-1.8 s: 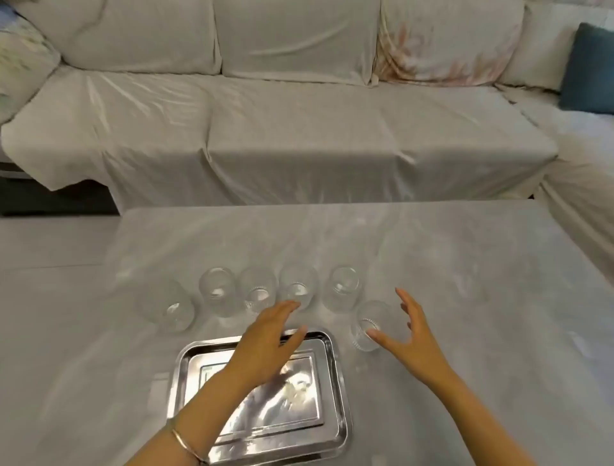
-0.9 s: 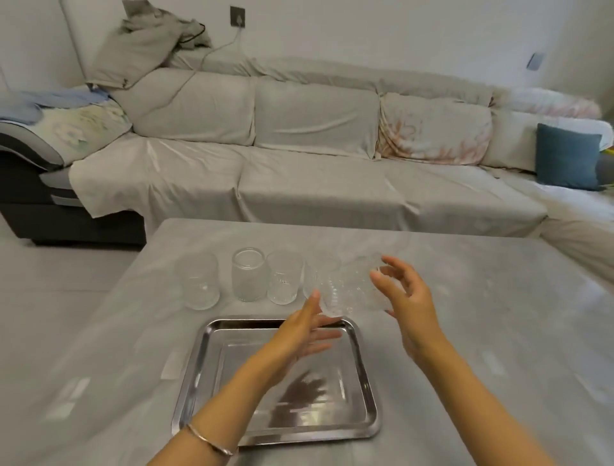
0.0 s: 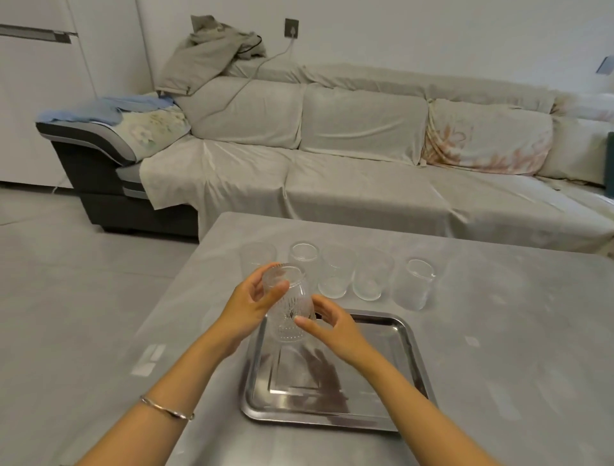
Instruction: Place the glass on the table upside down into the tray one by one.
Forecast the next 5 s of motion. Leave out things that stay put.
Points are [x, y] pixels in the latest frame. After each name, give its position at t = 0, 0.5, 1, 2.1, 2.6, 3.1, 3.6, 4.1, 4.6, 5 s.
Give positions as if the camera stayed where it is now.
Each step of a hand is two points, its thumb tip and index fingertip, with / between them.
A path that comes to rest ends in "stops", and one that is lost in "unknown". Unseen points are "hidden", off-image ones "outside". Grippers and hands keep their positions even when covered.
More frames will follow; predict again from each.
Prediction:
clear ribbed glass: [289, 303] [293, 314] [290, 318] [294, 326] stops
clear ribbed glass: [414, 283] [414, 283] [414, 283] [414, 283] [417, 283] [413, 280] [349, 316] [338, 324] stops
left hand: [288, 280]/[286, 262] [300, 303]/[295, 277] [295, 311]/[291, 281] [390, 256]/[378, 236] [387, 262]/[374, 243] [357, 260]/[348, 240] [301, 308]/[288, 281] [303, 310]/[286, 282] [307, 309]/[290, 280] [328, 263]/[316, 239]
right hand: [293, 320]/[296, 299] [294, 333]/[302, 304] [292, 338]/[301, 307] [424, 273]/[433, 251] [411, 279]/[426, 256] [415, 279]/[430, 248] [342, 316]/[359, 278] [332, 326]/[347, 288] [327, 324]/[344, 286] [387, 274]/[392, 253]

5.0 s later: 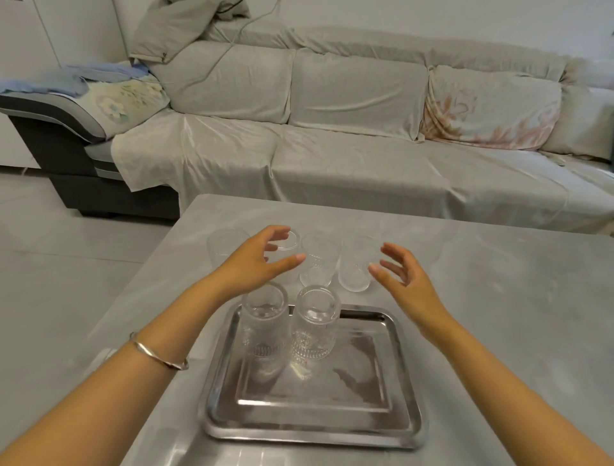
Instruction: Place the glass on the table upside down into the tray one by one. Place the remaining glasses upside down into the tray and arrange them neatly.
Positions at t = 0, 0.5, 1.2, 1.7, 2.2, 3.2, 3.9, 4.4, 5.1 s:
clear ribbed glass: [360, 262] [360, 261] [366, 250] [390, 233] [391, 272] [365, 329] stops
clear ribbed glass: [319, 259] [319, 259] [319, 259] [319, 259] [319, 259] [319, 259] [319, 259] [319, 259] [330, 232]
left hand: [303, 256]/[291, 226] [369, 248]/[358, 222] [380, 248]/[365, 218] [368, 226]/[363, 198] [326, 307]/[312, 263] [320, 318]/[310, 280] [314, 294]/[304, 269] [322, 255]/[310, 217] [344, 225]/[325, 205]
right hand: [372, 268]/[380, 241] [374, 262]/[375, 245] [390, 251]/[380, 239] [421, 237]/[392, 228] [398, 279]/[415, 233] [353, 333]/[358, 278] [358, 300]/[362, 269] [345, 248]/[341, 251] [356, 236]/[340, 239]

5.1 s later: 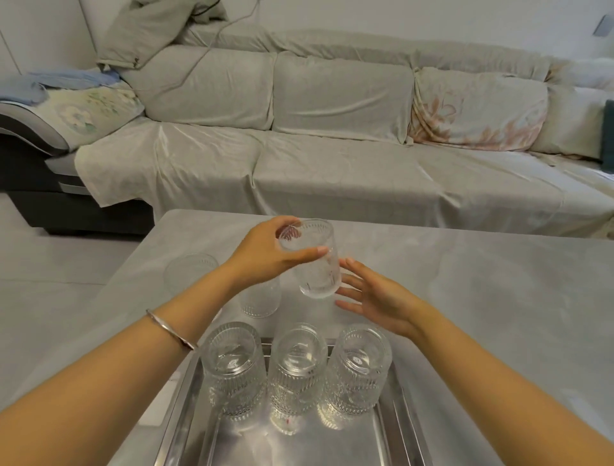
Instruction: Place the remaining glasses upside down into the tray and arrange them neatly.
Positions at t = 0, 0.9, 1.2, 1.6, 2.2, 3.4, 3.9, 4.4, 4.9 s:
clear ribbed glass: [312, 258] [252, 374] [213, 421] [211, 454] [217, 453] [223, 443] stops
clear ribbed glass: [260, 289] [260, 289] [260, 289] [260, 289] [260, 289] [260, 289] [260, 289] [258, 279] [267, 229]
left hand: [327, 250]/[306, 224] [247, 378]/[274, 340] [204, 451]/[223, 384] outside/[210, 412] outside/[209, 420] [172, 302]/[185, 288] [247, 264]/[239, 246] [257, 262]/[254, 253] [259, 197]/[269, 168]
right hand: [343, 260]/[326, 261] [268, 352]/[278, 265] [216, 425]/[233, 375] outside/[213, 401] outside/[220, 410] [271, 303]/[267, 289] [260, 273]/[270, 248] [259, 280]/[264, 249] [284, 217]/[284, 185]

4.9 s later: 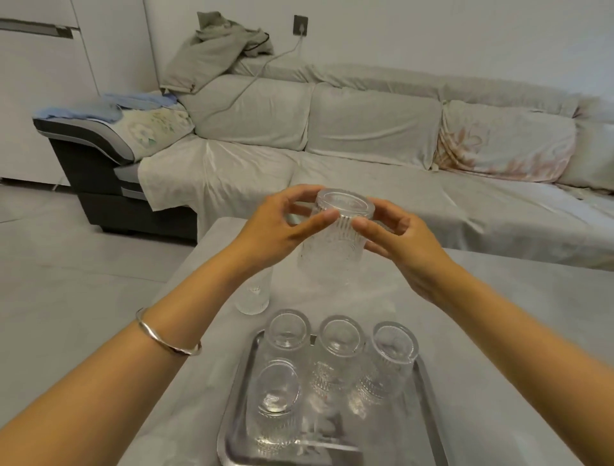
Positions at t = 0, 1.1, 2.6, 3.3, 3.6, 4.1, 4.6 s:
clear ribbed glass: [336, 233] [362, 403] [337, 413] stops
clear ribbed glass: [252, 289] [252, 289] [252, 289] [252, 289] [253, 283] [244, 250] [344, 276]
left hand: [336, 210]/[336, 190] [320, 358]/[325, 330] [266, 310]/[272, 297] [267, 277]/[245, 245] [273, 279]/[250, 243] [231, 225]/[217, 207] [317, 264]/[307, 231]
right hand: [353, 225]/[347, 202] [363, 421]/[377, 352] [343, 365]/[344, 329] [273, 310]/[279, 304] [273, 309]/[279, 308] [279, 278]/[287, 259] [373, 289]/[361, 253]

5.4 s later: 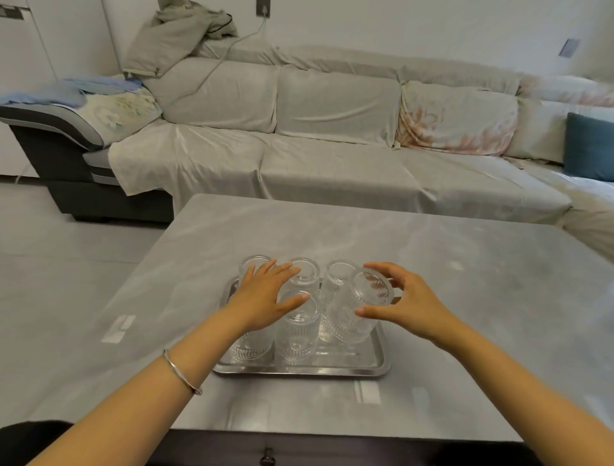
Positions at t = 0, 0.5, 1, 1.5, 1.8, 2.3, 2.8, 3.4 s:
clear ribbed glass: [359, 306] [349, 328] [345, 328] stops
left hand: [306, 295]/[299, 265] [306, 297]/[299, 267] [308, 298]/[298, 259] [261, 351]/[232, 266] [263, 355]/[237, 274] [270, 348]/[241, 273] [278, 337]/[285, 268] [283, 327]/[291, 281]
right hand: [354, 309]/[362, 264] [338, 335]/[344, 288] [334, 335]/[341, 287] [332, 352]/[361, 278] [332, 353]/[360, 279] [333, 352]/[359, 280] [322, 334]/[313, 283] [317, 333]/[306, 297]

